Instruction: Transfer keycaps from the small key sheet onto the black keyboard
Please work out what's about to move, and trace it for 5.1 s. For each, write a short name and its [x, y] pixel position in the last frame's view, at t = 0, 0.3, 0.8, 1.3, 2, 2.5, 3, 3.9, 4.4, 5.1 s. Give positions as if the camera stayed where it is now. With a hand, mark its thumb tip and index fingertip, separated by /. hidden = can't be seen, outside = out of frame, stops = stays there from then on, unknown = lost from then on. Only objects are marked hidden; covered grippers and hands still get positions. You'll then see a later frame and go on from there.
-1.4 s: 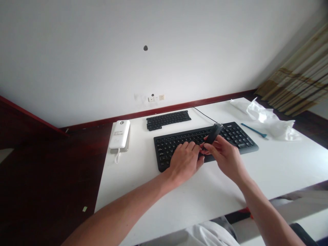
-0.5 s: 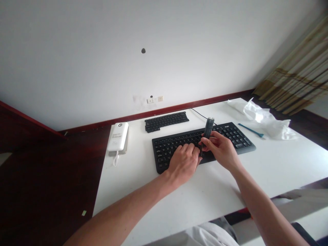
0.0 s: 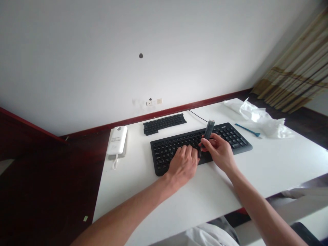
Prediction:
black keycap puller tool: [208, 133] [208, 132] [209, 132] [210, 132] [210, 132] [210, 131] [210, 132] [209, 132] [207, 128] [213, 138]
black spacebar keycap: hidden hidden hidden hidden hidden hidden hidden hidden [168, 148] [174, 167]
left hand: [199, 158]/[194, 156] [198, 158]/[195, 156] [197, 157]/[194, 156] [196, 154]/[196, 153] [197, 154]/[197, 153] [197, 155]/[197, 153] [195, 161]/[194, 155] [191, 157]/[193, 157] [170, 149]/[174, 143] [178, 168]/[182, 165]
right hand: [202, 139]/[202, 138] [202, 138]/[202, 138] [203, 138]/[202, 138] [204, 138]/[203, 139] [205, 137]/[204, 140] [205, 137]/[204, 140] [205, 138]/[204, 138] [204, 138]/[203, 138] [210, 133]/[208, 131] [207, 148]/[205, 141]

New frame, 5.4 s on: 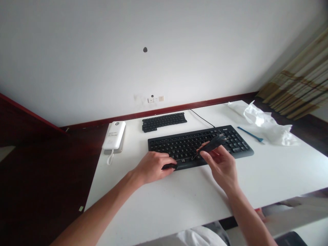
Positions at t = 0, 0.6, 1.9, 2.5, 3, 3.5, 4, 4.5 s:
black keycap puller tool: [212, 145] [207, 147] hidden [196, 139] hidden hidden hidden hidden
black spacebar keycap: [169, 166] [170, 166] [162, 143] [169, 132] [168, 131] [166, 130] [164, 128] [163, 127]
left hand: [173, 168]/[177, 166] [173, 167]/[177, 165] [161, 146]/[164, 137] [138, 133]/[137, 131] [136, 127]/[136, 125] [136, 127]/[137, 125] stops
right hand: [202, 153]/[203, 147] [197, 154]/[197, 151] [167, 144]/[162, 145] [178, 129]/[173, 131] [174, 130]/[170, 129] [170, 127]/[168, 131] [167, 126]/[166, 129] [167, 126]/[166, 129]

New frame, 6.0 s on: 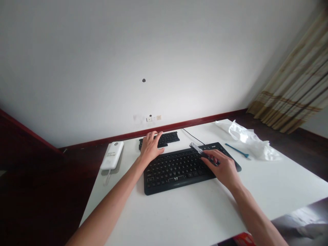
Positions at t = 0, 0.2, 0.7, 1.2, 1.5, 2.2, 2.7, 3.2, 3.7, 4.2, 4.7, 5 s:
black keycap puller tool: [203, 154] [208, 151] [210, 148] [221, 146] [211, 151] [206, 158] [212, 168] [217, 174] [218, 171] [213, 173] [211, 167] [212, 166]
left hand: [163, 148]/[163, 133] [166, 145]/[163, 130] [165, 145]/[162, 131] [194, 174]/[188, 165] [193, 179]/[189, 174] [191, 175]/[189, 174] stops
right hand: [204, 157]/[203, 153] [208, 153]/[208, 150] [210, 152]/[212, 149] [212, 152]/[214, 148] [206, 157]/[206, 151] [201, 167]/[198, 162] [200, 176]/[198, 173] [200, 179]/[202, 172] [201, 176]/[203, 171] [198, 177]/[197, 172] [201, 175]/[197, 169] [198, 174]/[198, 169]

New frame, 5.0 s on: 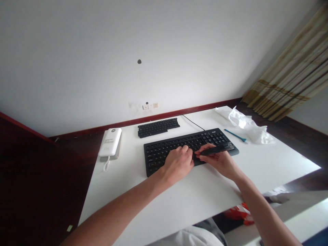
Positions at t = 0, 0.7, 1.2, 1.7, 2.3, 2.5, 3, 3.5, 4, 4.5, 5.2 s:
black keycap puller tool: [214, 150] [212, 150] [203, 143] [199, 141] [213, 139] [218, 146] [217, 149] [222, 154] [209, 141] [207, 141] [220, 166]
right hand: [201, 157]/[200, 153] [199, 158]/[197, 154] [194, 157]/[193, 154] [193, 154]/[191, 152] [199, 151]/[200, 147] [204, 154]/[204, 149] [204, 157]/[203, 153] [203, 159]/[204, 154] [199, 155]/[199, 151] [197, 154]/[199, 150] [202, 162]/[202, 159]

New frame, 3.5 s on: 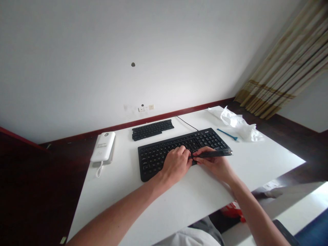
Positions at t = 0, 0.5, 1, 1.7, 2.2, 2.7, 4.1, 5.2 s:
black keycap puller tool: [214, 154] [201, 141] [199, 141] [212, 165] [202, 142] [206, 145] [211, 157] [225, 145]
right hand: [196, 159]/[197, 155] [192, 156]/[192, 152] [191, 154]/[192, 151] [195, 162]/[195, 159] [191, 154]/[193, 149] [193, 155]/[195, 150] [197, 160]/[194, 156] [210, 149]/[208, 148]

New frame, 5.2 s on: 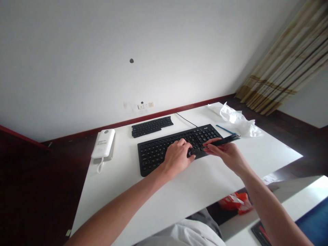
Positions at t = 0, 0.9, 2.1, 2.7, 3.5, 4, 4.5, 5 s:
black keycap puller tool: [223, 141] [215, 139] [210, 135] [216, 140] [209, 141] [215, 151] [219, 155] [205, 133]
right hand: [208, 145]/[207, 144] [202, 145]/[202, 144] [202, 143]/[200, 142] [203, 145]/[202, 144] [197, 150]/[197, 148] [200, 153]/[198, 151] [201, 153]/[201, 151] [194, 144]/[196, 143]

